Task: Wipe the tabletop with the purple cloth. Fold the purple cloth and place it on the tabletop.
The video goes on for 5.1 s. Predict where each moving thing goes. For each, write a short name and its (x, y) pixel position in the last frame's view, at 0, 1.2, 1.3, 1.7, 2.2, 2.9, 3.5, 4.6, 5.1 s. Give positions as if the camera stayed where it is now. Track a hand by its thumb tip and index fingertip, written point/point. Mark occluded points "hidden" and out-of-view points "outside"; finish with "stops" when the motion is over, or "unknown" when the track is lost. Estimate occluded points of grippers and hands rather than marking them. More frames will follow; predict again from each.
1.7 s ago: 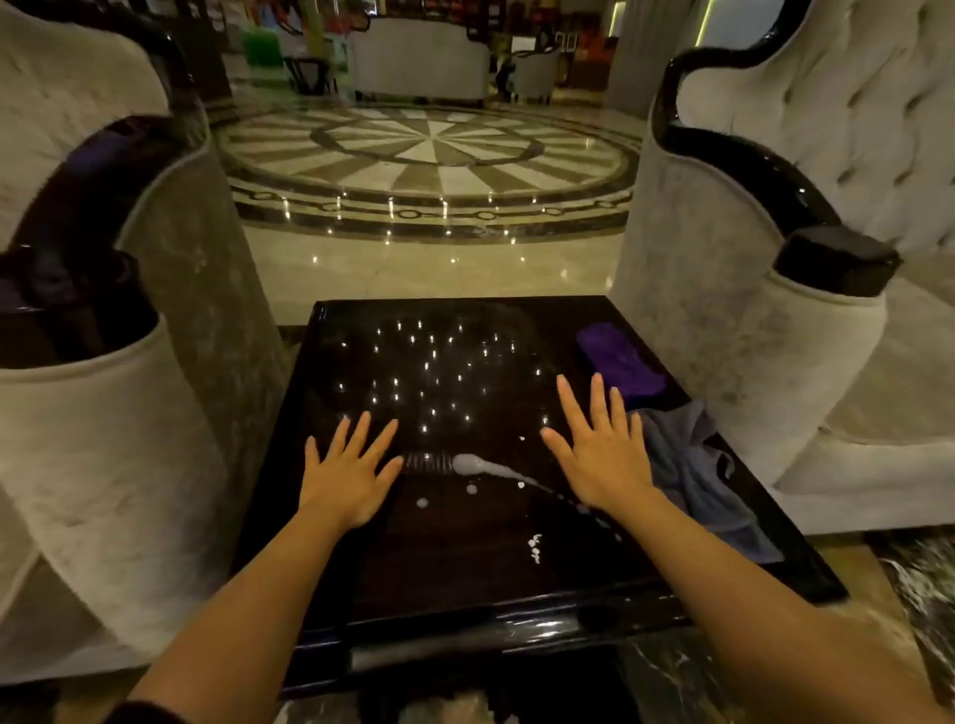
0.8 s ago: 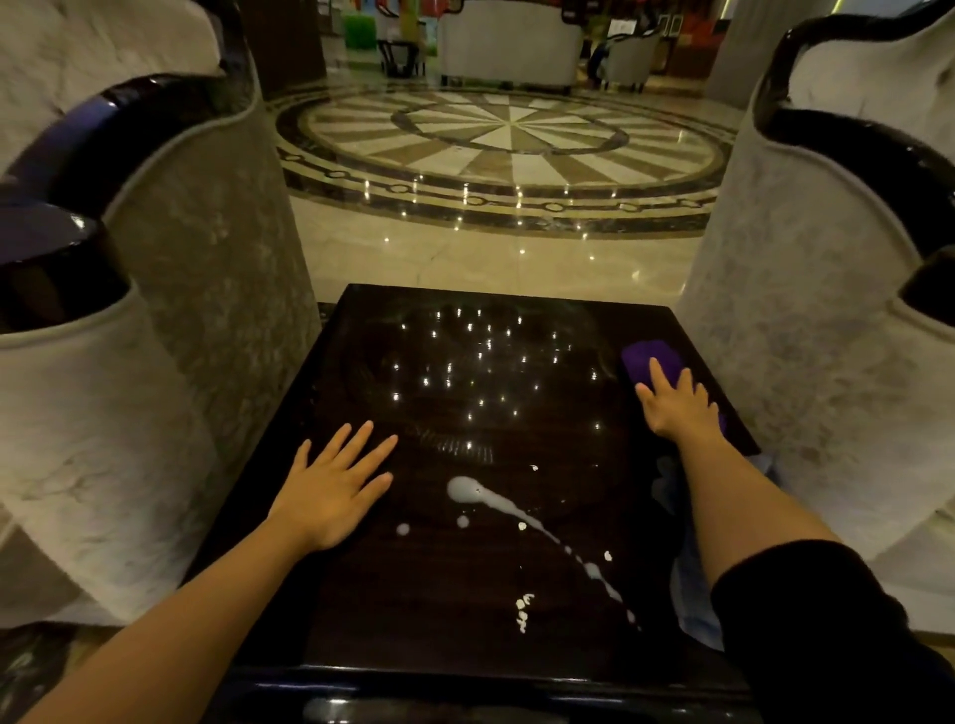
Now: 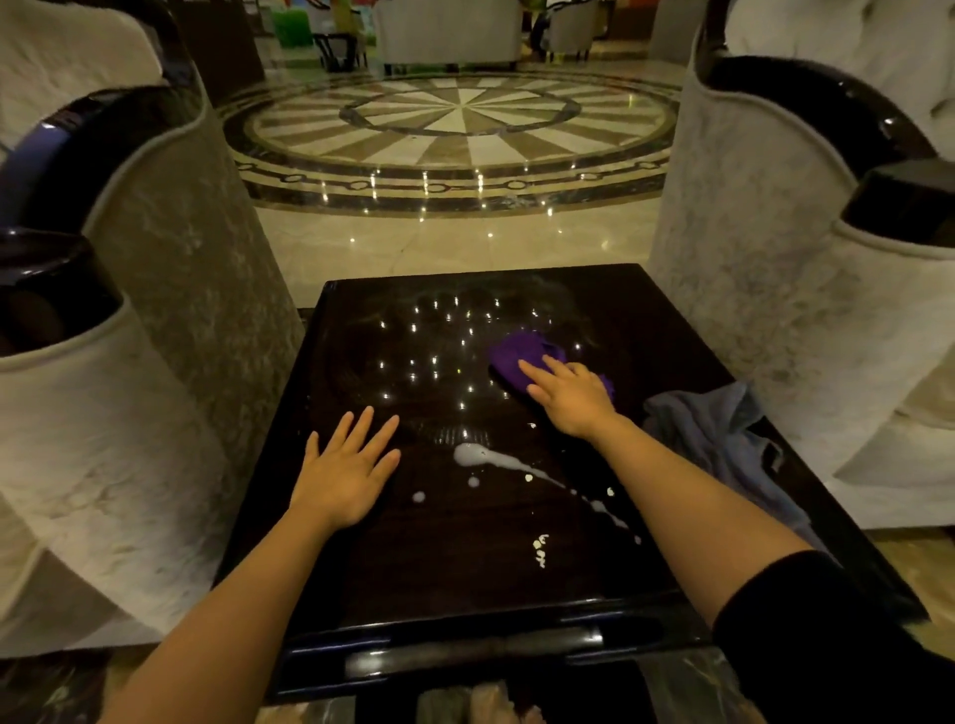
purple cloth: (537, 369) (438, 577) (440, 609) (441, 666) (545, 422) (541, 485) (467, 623) outside outside
left hand: (393, 449)/(389, 409) (389, 479)/(384, 438) (388, 484)/(381, 442) (387, 484)/(381, 443) (386, 483)/(382, 442) (388, 485)/(382, 444) (386, 483)/(381, 443) (451, 696)/(468, 651) (438, 680)/(434, 640)
right hand: (529, 383)/(523, 358) (466, 593)/(429, 570) (471, 623)/(431, 602) (505, 666)/(444, 656) (578, 427)/(549, 394) (549, 489)/(537, 459) (481, 672)/(471, 613) outside/(491, 650) (552, 671)/(556, 637)

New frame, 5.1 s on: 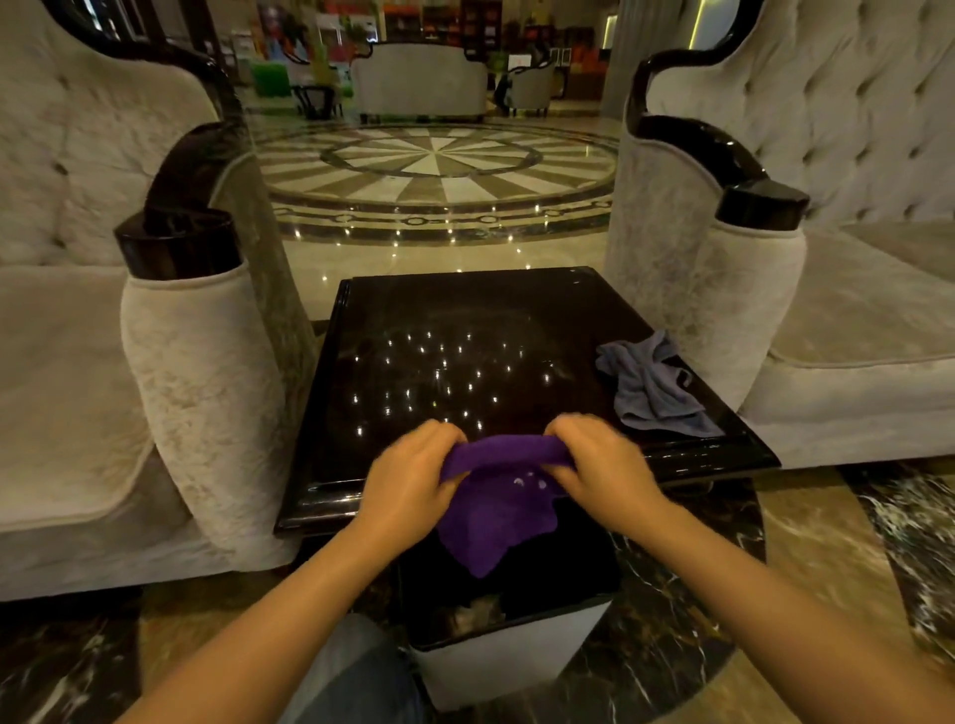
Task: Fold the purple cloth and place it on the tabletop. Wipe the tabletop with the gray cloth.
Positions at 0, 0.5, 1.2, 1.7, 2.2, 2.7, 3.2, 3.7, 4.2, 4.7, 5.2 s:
purple cloth: (500, 493) (497, 535) (503, 526) (504, 489) (510, 355) (503, 416) (497, 416) (534, 315) (590, 305) stops
left hand: (470, 467)/(467, 447) (469, 501)/(470, 484) (462, 507)/(466, 493) (465, 470)/(467, 458) (469, 315)/(477, 302) (463, 407)/(462, 394) (463, 398)/(469, 385) (448, 350)/(439, 333) (434, 371)/(428, 352) (435, 370)/(430, 352) (427, 375)/(422, 355)
right hand: (539, 459)/(541, 442) (530, 500)/(529, 489) (538, 498)/(533, 490) (539, 462)/(546, 447) (559, 310)/(559, 299) (538, 397)/(534, 389) (502, 426)/(472, 384) (541, 323)/(534, 297) (581, 309)/(592, 307) (594, 306)/(601, 290) (603, 371)/(633, 348)

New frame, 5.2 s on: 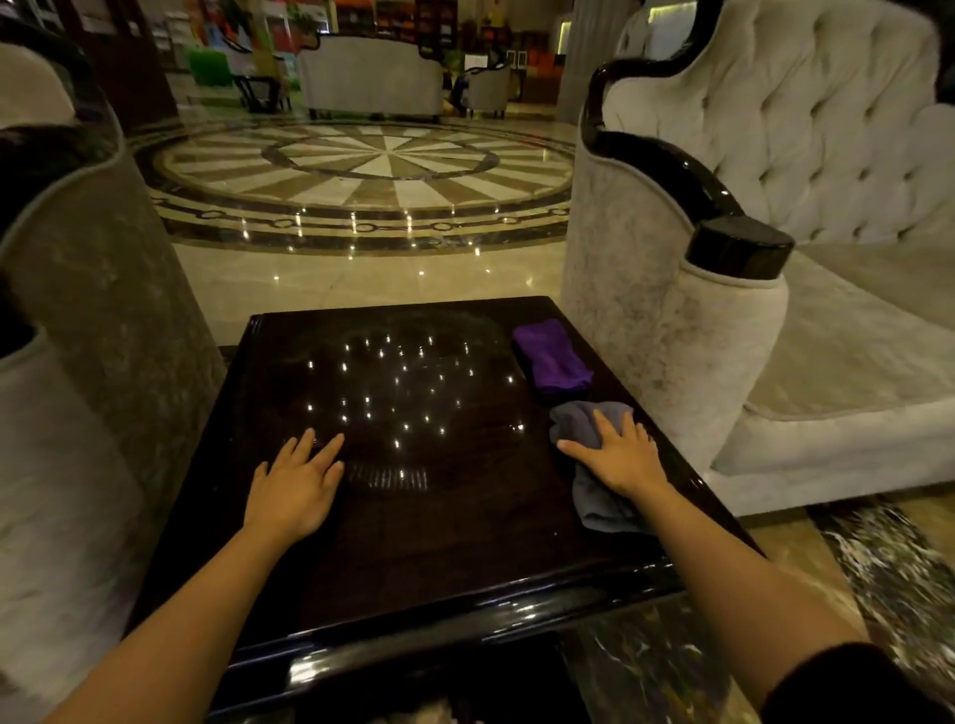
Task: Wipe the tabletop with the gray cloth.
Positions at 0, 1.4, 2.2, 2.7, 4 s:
gray cloth: (603, 464) (480, 467) (472, 422) (383, 501) (618, 453)
left hand: (339, 460)/(336, 428) (301, 519)/(301, 480) stops
right hand: (560, 442)/(594, 407) (458, 430)/(451, 397) (441, 408)/(451, 377) (363, 506)/(343, 473) (600, 406)/(592, 382)

